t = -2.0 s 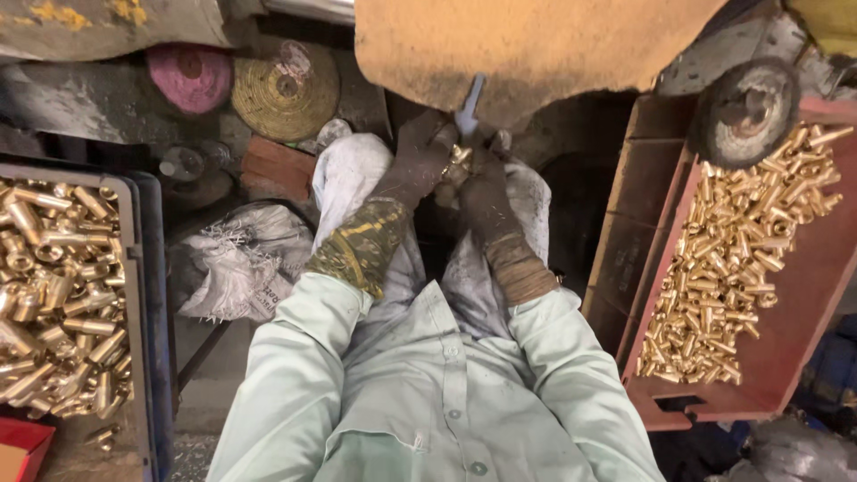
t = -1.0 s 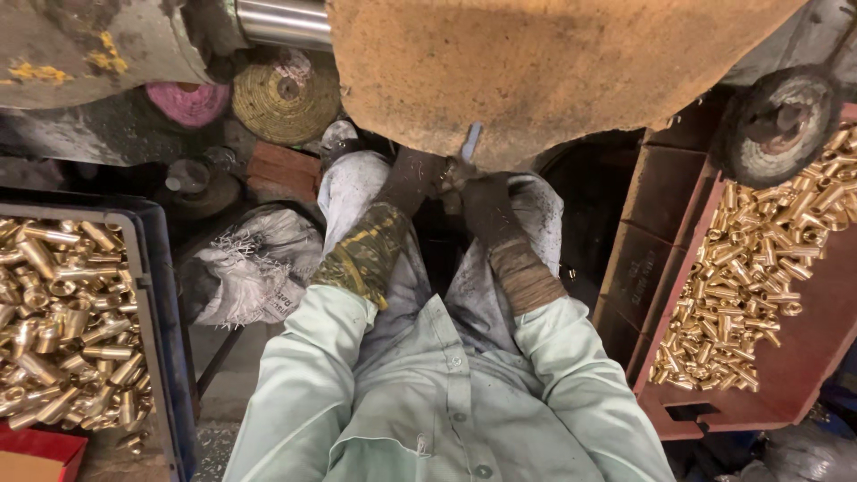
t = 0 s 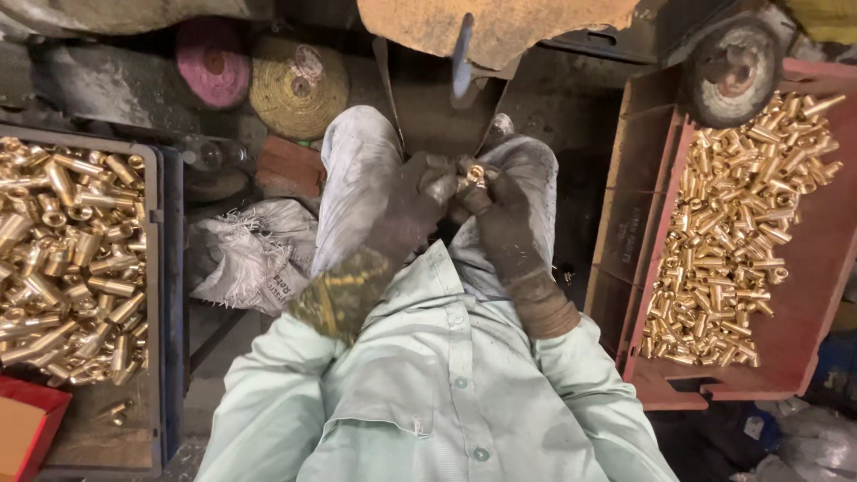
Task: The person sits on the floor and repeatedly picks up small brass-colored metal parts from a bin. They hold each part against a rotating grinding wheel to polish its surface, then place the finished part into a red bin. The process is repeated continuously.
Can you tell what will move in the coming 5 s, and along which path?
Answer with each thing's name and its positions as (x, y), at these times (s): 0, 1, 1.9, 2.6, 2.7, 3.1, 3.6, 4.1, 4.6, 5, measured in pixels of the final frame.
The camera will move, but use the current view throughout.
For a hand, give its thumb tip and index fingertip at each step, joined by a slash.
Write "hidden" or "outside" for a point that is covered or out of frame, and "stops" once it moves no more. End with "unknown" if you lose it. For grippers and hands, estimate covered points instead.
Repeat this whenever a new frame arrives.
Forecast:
small brass fitting: (474, 174) (456, 131) (454, 125) (457, 122) (457, 126) (450, 124) (450, 122) (444, 111) (435, 119) (180, 220)
left hand: (456, 189)/(453, 176) (443, 123)/(447, 124) (440, 105)/(448, 106) (440, 108)/(445, 110) (441, 114)/(445, 116) (441, 112)/(443, 112) (436, 122)/(431, 118) (441, 111)/(440, 114) (424, 123)/(423, 119) (164, 229)/(151, 234)
right hand: (463, 188)/(463, 165) (458, 135)/(462, 146) (446, 142)/(464, 128) (450, 123)/(458, 106) (449, 123)/(456, 113) (447, 141)/(452, 134) (449, 134)/(443, 129) (454, 135)/(455, 138) (439, 140)/(431, 135) (452, 190)/(436, 177)

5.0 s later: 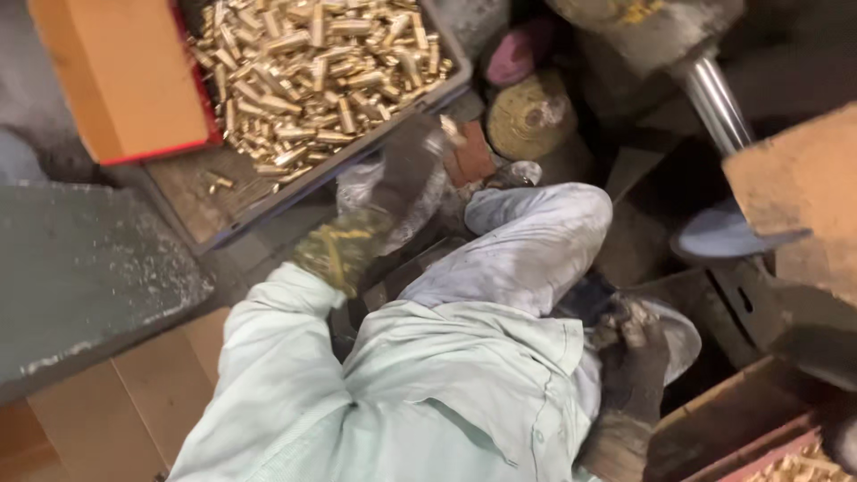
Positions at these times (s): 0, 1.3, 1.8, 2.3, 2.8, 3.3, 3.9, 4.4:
small dark gray abrasive lump: hidden outside outside (665, 318) (674, 310) outside outside outside
left hand: (438, 124)/(428, 117) (519, 85)/(518, 70) (618, 314)/(648, 293) (648, 306)/(642, 309) (666, 302)/(657, 297) (613, 309)/(620, 310) (591, 257)/(593, 259) (589, 270)/(593, 269)
right hand: (626, 322)/(622, 301) outside outside (665, 319)/(686, 314) (669, 304)/(695, 302) outside outside outside

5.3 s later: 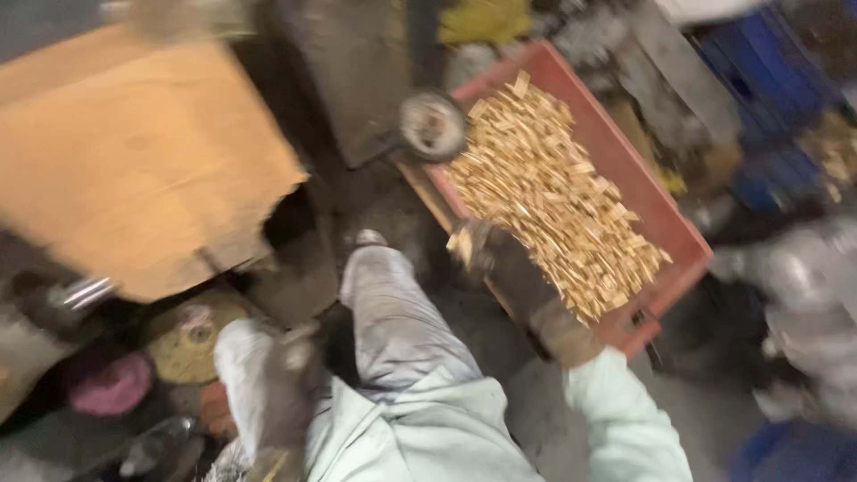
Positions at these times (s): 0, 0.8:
handful of brass fittings: (462, 245) (345, 296)
left hand: (305, 348)/(316, 336) (274, 364)/(251, 352)
right hand: (476, 257)/(463, 245) (346, 313)/(334, 288)

